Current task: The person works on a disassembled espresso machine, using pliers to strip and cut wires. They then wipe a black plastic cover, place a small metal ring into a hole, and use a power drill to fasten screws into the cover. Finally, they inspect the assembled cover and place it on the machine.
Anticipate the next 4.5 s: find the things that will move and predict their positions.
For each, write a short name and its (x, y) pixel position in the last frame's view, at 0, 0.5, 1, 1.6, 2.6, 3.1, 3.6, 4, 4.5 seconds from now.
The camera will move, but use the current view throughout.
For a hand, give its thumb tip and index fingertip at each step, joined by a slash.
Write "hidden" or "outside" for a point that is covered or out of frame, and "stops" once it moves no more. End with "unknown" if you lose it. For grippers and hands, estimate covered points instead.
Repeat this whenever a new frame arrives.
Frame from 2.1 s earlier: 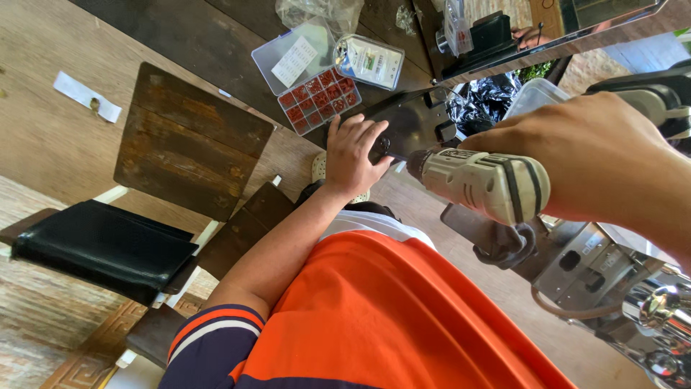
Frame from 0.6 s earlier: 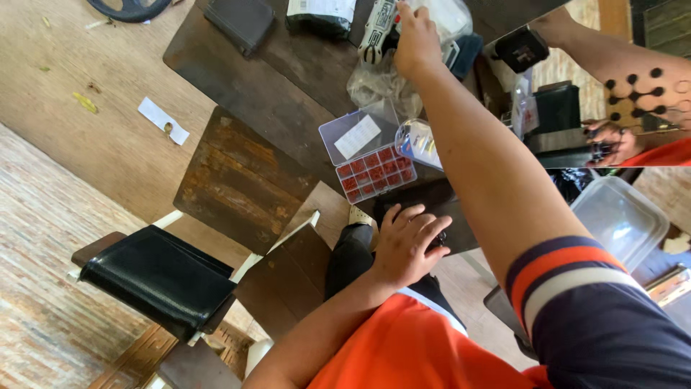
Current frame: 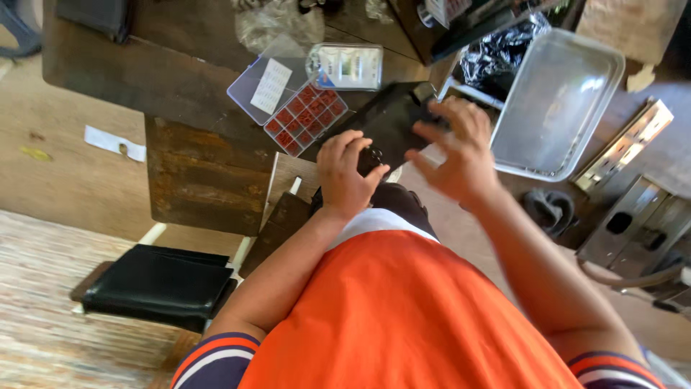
black plastic box-shaped cover: (394, 124) (402, 133) (425, 151) (508, 181) (498, 185) (511, 187) (507, 194) (505, 193) (434, 173)
left hand: (385, 166)/(369, 141) (372, 168)/(376, 146) (394, 181)/(396, 151) (397, 211)/(405, 166) (399, 225)/(405, 197) (407, 229)/(415, 188) (399, 230)/(412, 206) (376, 217)/(384, 195) (362, 186)/(381, 185)
right hand: (411, 155)/(418, 123) (394, 184)/(405, 160) (462, 168)/(454, 150) (535, 244)/(543, 175) (527, 235)/(504, 194) (539, 240)/(514, 187) (549, 253)/(520, 187) (551, 265)/(535, 186) (470, 266)/(551, 186)

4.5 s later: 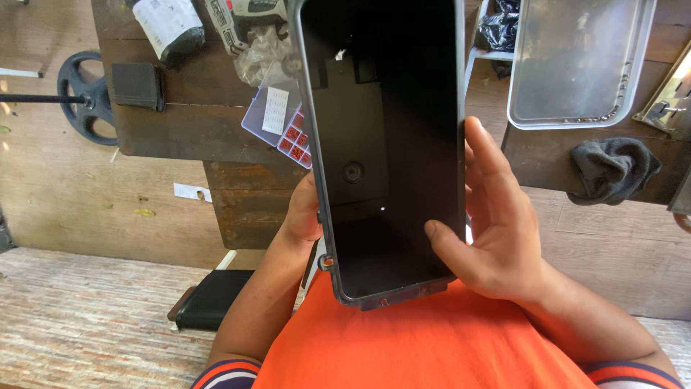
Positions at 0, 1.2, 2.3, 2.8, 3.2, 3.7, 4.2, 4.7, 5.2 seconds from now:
black plastic box-shaped cover: (383, 146) (360, 161) (566, 221) outside outside (652, 311) outside outside outside
left hand: (339, 177)/(358, 173) (343, 209)/(366, 197) (491, 217)/(512, 190) (606, 269)/(626, 241) (572, 264)/(592, 250) (568, 292)/(585, 253) (619, 373)/(627, 340) outside/(659, 385) outside
right hand: (429, 226)/(473, 120) (427, 229)/(441, 147) (621, 349)/outside outside outside outside outside outside outside

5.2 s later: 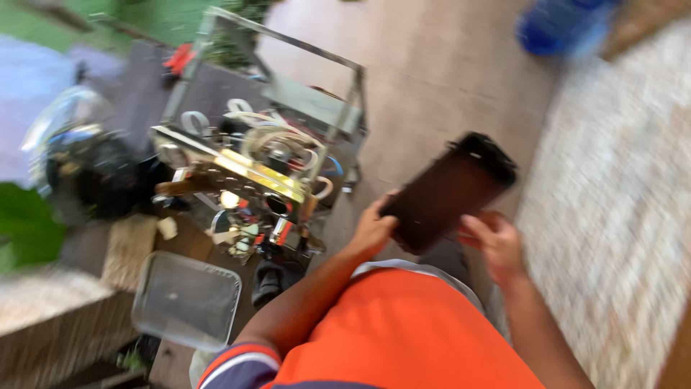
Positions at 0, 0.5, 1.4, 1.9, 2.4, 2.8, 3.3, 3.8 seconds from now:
black plastic box-shaped cover: (448, 194) (404, 83) outside outside (76, 106) (116, 106) (156, 80) (123, 88)
left hand: (392, 221)/(400, 195) (357, 134)/(360, 101) outside (149, 16)/(148, 33) (181, 55)/(184, 61) (184, 62)/(193, 74) (169, 40)/(173, 62) (173, 21)/(173, 32)
right hand: (468, 216)/(468, 215) (502, 53)/(490, 59) outside outside (69, 69)/(75, 66) (71, 74)/(80, 74) (121, 52)/(130, 50) (110, 54)/(120, 52)

